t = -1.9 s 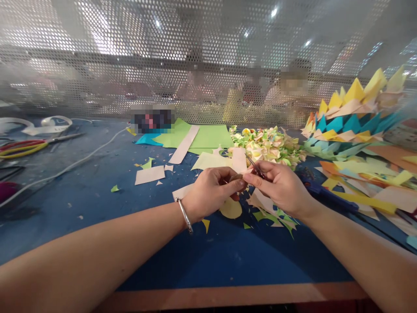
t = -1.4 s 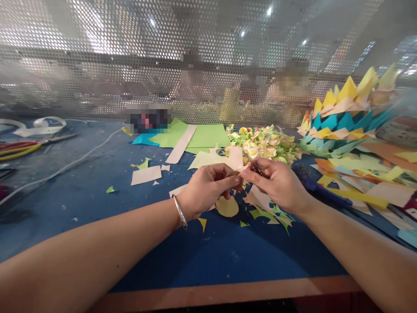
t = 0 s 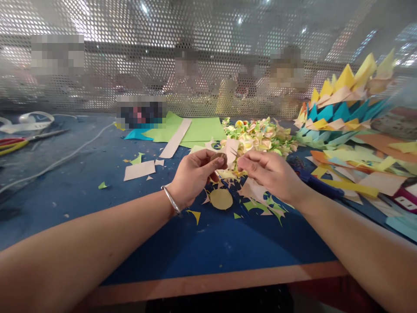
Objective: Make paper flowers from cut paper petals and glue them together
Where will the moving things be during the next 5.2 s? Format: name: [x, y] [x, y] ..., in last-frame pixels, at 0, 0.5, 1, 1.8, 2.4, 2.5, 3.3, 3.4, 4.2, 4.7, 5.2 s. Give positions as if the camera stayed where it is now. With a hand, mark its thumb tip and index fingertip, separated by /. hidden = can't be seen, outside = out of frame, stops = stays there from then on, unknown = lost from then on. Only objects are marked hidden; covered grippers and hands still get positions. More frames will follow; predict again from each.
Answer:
small dark red thread snips: [239, 157] [237, 166] [232, 161] [228, 154] hidden hidden hidden hidden hidden hidden [235, 153]
small brownish paper disc: [222, 160] [221, 158] [213, 152] [218, 153] [222, 155] [222, 155] [220, 156] [221, 157] [220, 157] [219, 157] [222, 164]
left hand: [227, 159]/[223, 165] [227, 162]/[224, 162] [220, 153]/[216, 157] [224, 154]/[219, 158] [227, 157]/[224, 161] [227, 157]/[225, 160] [229, 158]/[224, 166] [229, 159]/[224, 166] [228, 161]/[224, 168] [228, 161]/[224, 167] [230, 167]/[227, 171]
right hand: [236, 163]/[248, 176] [220, 174]/[239, 180] [220, 165]/[237, 177] [228, 154]/[238, 173] [231, 154]/[242, 174] [232, 153]/[244, 174] [232, 156]/[246, 174] [232, 156]/[247, 174] [230, 158]/[250, 173] [229, 158]/[246, 175] [231, 156]/[253, 167]

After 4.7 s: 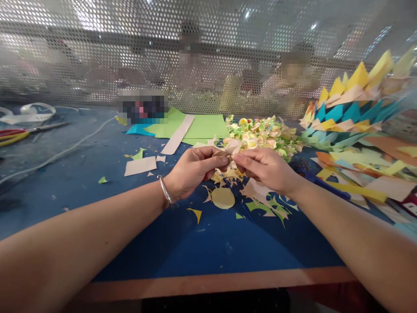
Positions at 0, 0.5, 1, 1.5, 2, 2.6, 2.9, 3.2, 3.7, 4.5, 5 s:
small dark red thread snips: hidden [239, 152] [241, 152] hidden hidden [246, 152] [246, 149] [241, 154] [244, 169] [241, 172] [240, 174]
small brownish paper disc: [222, 156] [225, 163] [222, 158] [227, 160] [228, 162] [229, 161] [229, 160] [226, 164] [221, 169] [216, 178] [217, 178]
left hand: [231, 160]/[227, 166] [234, 166]/[229, 171] [229, 161]/[227, 165] [233, 165]/[230, 169] [235, 168]/[233, 171] [236, 166]/[233, 170] [236, 165]/[230, 169] [235, 166]/[227, 172] [230, 171]/[204, 184] [216, 181]/[203, 192] [217, 180]/[204, 188]
right hand: [233, 157]/[249, 175] [234, 155]/[256, 167] [242, 153]/[252, 169] [240, 160]/[253, 176] [239, 162]/[253, 178] [239, 156]/[266, 165] [242, 151]/[256, 166] [236, 161]/[252, 170] [232, 177]/[251, 180] [231, 181]/[242, 181] [232, 181]/[241, 182]

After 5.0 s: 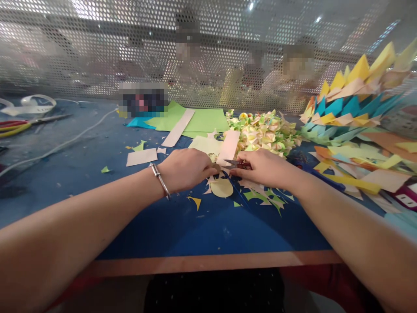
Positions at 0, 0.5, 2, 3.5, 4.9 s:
small dark red thread snips: [239, 164] [240, 163] [241, 163] [245, 179] [245, 179]
yellow paper circle: [222, 187] [222, 187] [228, 181] [225, 150] [226, 149]
left hand: [216, 169]/[203, 178] [215, 165]/[203, 175] [222, 178]/[221, 177] [224, 153]/[223, 153] [230, 152]/[229, 158]
right hand: [231, 171]/[240, 172] [231, 171]/[239, 172] [232, 171]/[244, 172] [235, 157]/[231, 159] [230, 154]/[237, 149]

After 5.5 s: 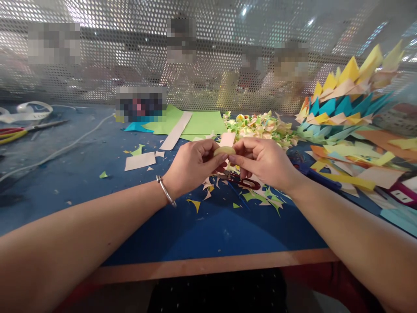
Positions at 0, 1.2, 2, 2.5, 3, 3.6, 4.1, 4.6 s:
yellow paper circle: [225, 151] [227, 156] [227, 155] [227, 155] [223, 161] [218, 151] [221, 150] [228, 162]
left hand: [228, 157]/[222, 164] [220, 167]/[217, 168] [226, 164]/[216, 170] [223, 164]/[216, 171] [225, 165]/[223, 170] [222, 155]/[216, 153] [223, 155]/[221, 153] [227, 156]/[229, 161]
right hand: [223, 162]/[231, 161] [230, 165]/[234, 164] [232, 160]/[236, 162] [231, 160]/[236, 163] [232, 166]/[234, 167] [233, 160]/[229, 160] [233, 159]/[228, 160] [229, 156]/[232, 157]

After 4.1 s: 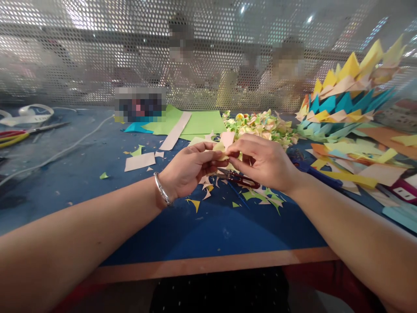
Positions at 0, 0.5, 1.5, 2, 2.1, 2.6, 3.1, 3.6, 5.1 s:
yellow paper circle: [220, 150] [227, 161] [226, 160] [224, 161] [224, 161] [224, 159] stops
left hand: [222, 155]/[220, 153] [226, 155]/[228, 161] [224, 153]/[224, 166] [224, 150]/[222, 161] [224, 150]/[222, 154] [221, 154]/[223, 154] [232, 162]/[226, 160] [232, 164]/[228, 160] [232, 164]/[223, 151]
right hand: [232, 158]/[227, 160] [228, 155]/[231, 157] [226, 157]/[236, 159] [224, 163]/[232, 163] [224, 164]/[233, 163] [224, 160]/[235, 163] [225, 161]/[235, 163] [226, 158]/[235, 164] [226, 162]/[233, 165]

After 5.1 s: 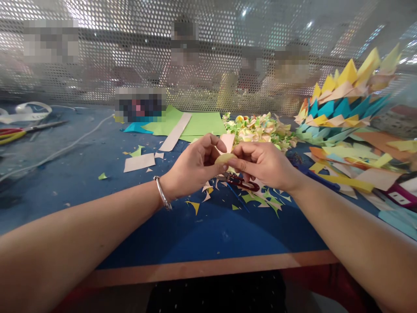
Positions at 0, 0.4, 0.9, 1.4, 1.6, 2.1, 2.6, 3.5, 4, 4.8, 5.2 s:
yellow paper circle: [225, 159] [225, 161] [225, 161] [225, 164] [224, 166] [226, 172] [222, 159] [226, 154] [224, 155] [226, 159] [225, 162]
left hand: [233, 167]/[224, 155] [233, 171]/[225, 157] [231, 171]/[224, 158] [231, 175]/[226, 171] [230, 176]/[220, 177] [229, 179]/[225, 183] [224, 162]/[219, 163] [230, 156]/[230, 164] [231, 161]/[227, 163] [230, 163]/[228, 170] [234, 169]/[228, 176]
right hand: [227, 165]/[233, 167] [227, 169]/[236, 170] [228, 168]/[237, 169] [229, 172]/[238, 171] [229, 174]/[236, 173] [227, 176]/[234, 179] [231, 162]/[231, 161] [229, 164]/[231, 164] stops

